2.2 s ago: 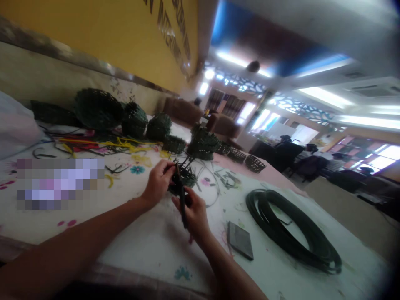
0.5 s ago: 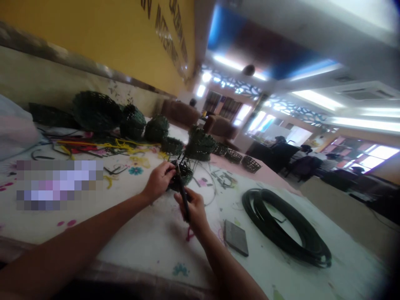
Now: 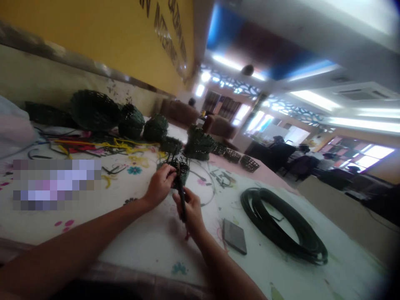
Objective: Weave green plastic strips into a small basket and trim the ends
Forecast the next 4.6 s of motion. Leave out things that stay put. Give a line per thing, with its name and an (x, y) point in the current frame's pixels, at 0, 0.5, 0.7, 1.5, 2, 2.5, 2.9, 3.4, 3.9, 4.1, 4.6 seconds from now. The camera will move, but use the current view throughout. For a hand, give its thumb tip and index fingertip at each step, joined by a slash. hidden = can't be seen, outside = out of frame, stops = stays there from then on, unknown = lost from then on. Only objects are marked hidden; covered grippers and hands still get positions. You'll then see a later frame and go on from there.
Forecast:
black-handled scissors: (181, 192) (188, 185) (201, 180) (190, 184) (187, 184) (187, 185) (190, 186) (216, 181) (212, 185) (220, 172) (183, 189)
left hand: (176, 173)/(176, 175) (174, 168)/(174, 167) (172, 164)/(171, 163) (177, 169)/(179, 171) (176, 168)/(178, 169) (177, 167)/(176, 171) (176, 167)/(176, 172) (170, 162)/(168, 165) (176, 169)/(174, 170) (172, 165)/(170, 167) (169, 161)/(167, 162)
right hand: (173, 193)/(173, 191) (181, 188)/(183, 184) (189, 186)/(193, 177) (182, 195)/(188, 183) (181, 196)/(186, 183) (180, 196)/(187, 195) (182, 196)/(186, 197) (211, 186)/(218, 180) (212, 191)/(213, 184) (215, 174)/(212, 173) (172, 198)/(176, 184)

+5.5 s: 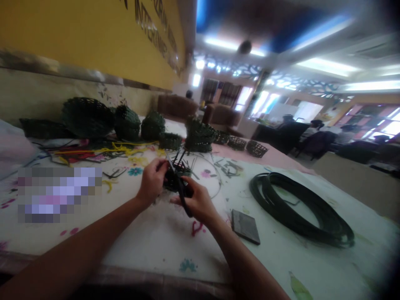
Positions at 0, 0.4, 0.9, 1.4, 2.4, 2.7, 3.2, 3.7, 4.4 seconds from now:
small green woven basket with loose strip ends: (177, 177) (181, 177) (183, 176) (179, 174) (199, 168) (198, 168) (196, 170) (194, 172) (189, 175)
black-handled scissors: (180, 187) (182, 191) (181, 189) (202, 170) (229, 188) stops
left hand: (170, 162)/(170, 166) (171, 164)/(171, 166) (175, 167)/(174, 169) (171, 163)/(169, 165) (178, 170)/(174, 172) (180, 171)/(175, 168) (178, 176)/(176, 174) unknown
right hand: (170, 198)/(177, 180) (172, 193)/(173, 191) (172, 193)/(175, 186) (192, 177)/(200, 165) (209, 169)/(210, 161) (207, 172)/(215, 156) (205, 176)/(214, 156) (201, 177)/(209, 159) (197, 179)/(203, 163)

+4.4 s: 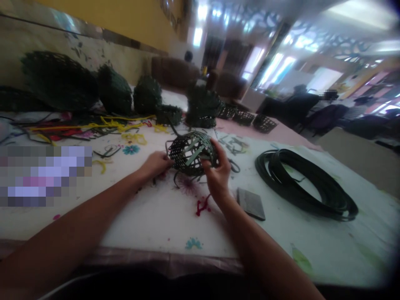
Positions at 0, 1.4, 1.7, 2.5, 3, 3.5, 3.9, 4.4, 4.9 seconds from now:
small green woven basket with loose strip ends: (193, 153) (202, 149) (202, 149) (201, 151) (198, 154) stops
left hand: (176, 164)/(168, 167) (178, 153)/(177, 153) (179, 154)/(177, 153) (183, 159)/(174, 159) (177, 163)/(173, 162) (173, 167)/(170, 167) (175, 167)/(172, 165) (178, 166)/(176, 165) (176, 167)/(177, 165)
right hand: (202, 158)/(210, 139) (222, 148)/(225, 136) (223, 148)/(226, 136) (217, 150)/(221, 140) (206, 154)/(213, 142) (203, 156)/(210, 141) (201, 155)/(208, 141) (202, 154)/(208, 140) (205, 152)/(210, 140)

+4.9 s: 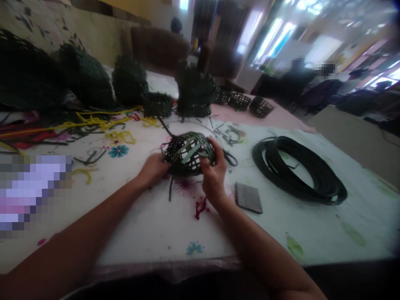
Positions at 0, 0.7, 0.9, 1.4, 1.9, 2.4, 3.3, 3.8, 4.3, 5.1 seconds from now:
small green woven basket with loose strip ends: (190, 154) (193, 155) (192, 156) (192, 158) (193, 158) (187, 153) (168, 133) (151, 136) (166, 142) (182, 149)
left hand: (171, 168)/(172, 165) (173, 167)/(172, 166) (172, 167)/(172, 165) (174, 168)/(175, 165) (175, 168)/(173, 165) (171, 165)/(169, 161) (173, 155)/(167, 159) (170, 154)/(169, 159) (180, 160)/(175, 164) (167, 147)/(174, 151)
right hand: (201, 154)/(206, 139) (206, 153)/(211, 140) (205, 154)/(211, 140) (205, 156)/(210, 142) (207, 155)/(212, 142) (195, 156)/(204, 134) (185, 160)/(185, 153) (168, 171)/(169, 164) (175, 166)/(176, 171) (191, 160)/(201, 170)

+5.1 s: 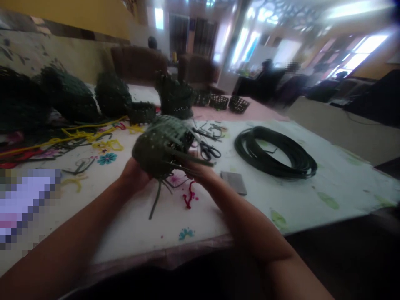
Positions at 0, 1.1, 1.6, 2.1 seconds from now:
small green woven basket with loose strip ends: (164, 146) (150, 153) (150, 156) (152, 153)
left hand: (151, 146)/(157, 149) (142, 147)/(154, 147) stops
right hand: (174, 155)/(184, 163) (173, 160)/(175, 161) (172, 164)/(178, 167) (172, 165)/(178, 167)

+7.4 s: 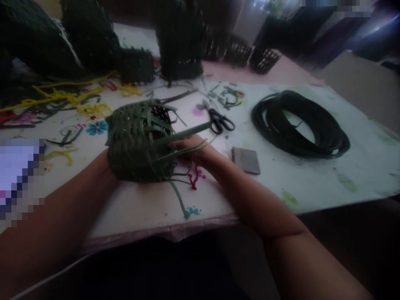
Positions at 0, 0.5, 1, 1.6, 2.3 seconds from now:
small green woven basket with loose strip ends: (142, 141) (137, 145) (153, 137) (158, 131) (152, 128)
right hand: (170, 149)/(176, 149) (161, 145)/(176, 147) (179, 131)/(188, 138) (185, 126)/(193, 134) (178, 129)/(190, 135)

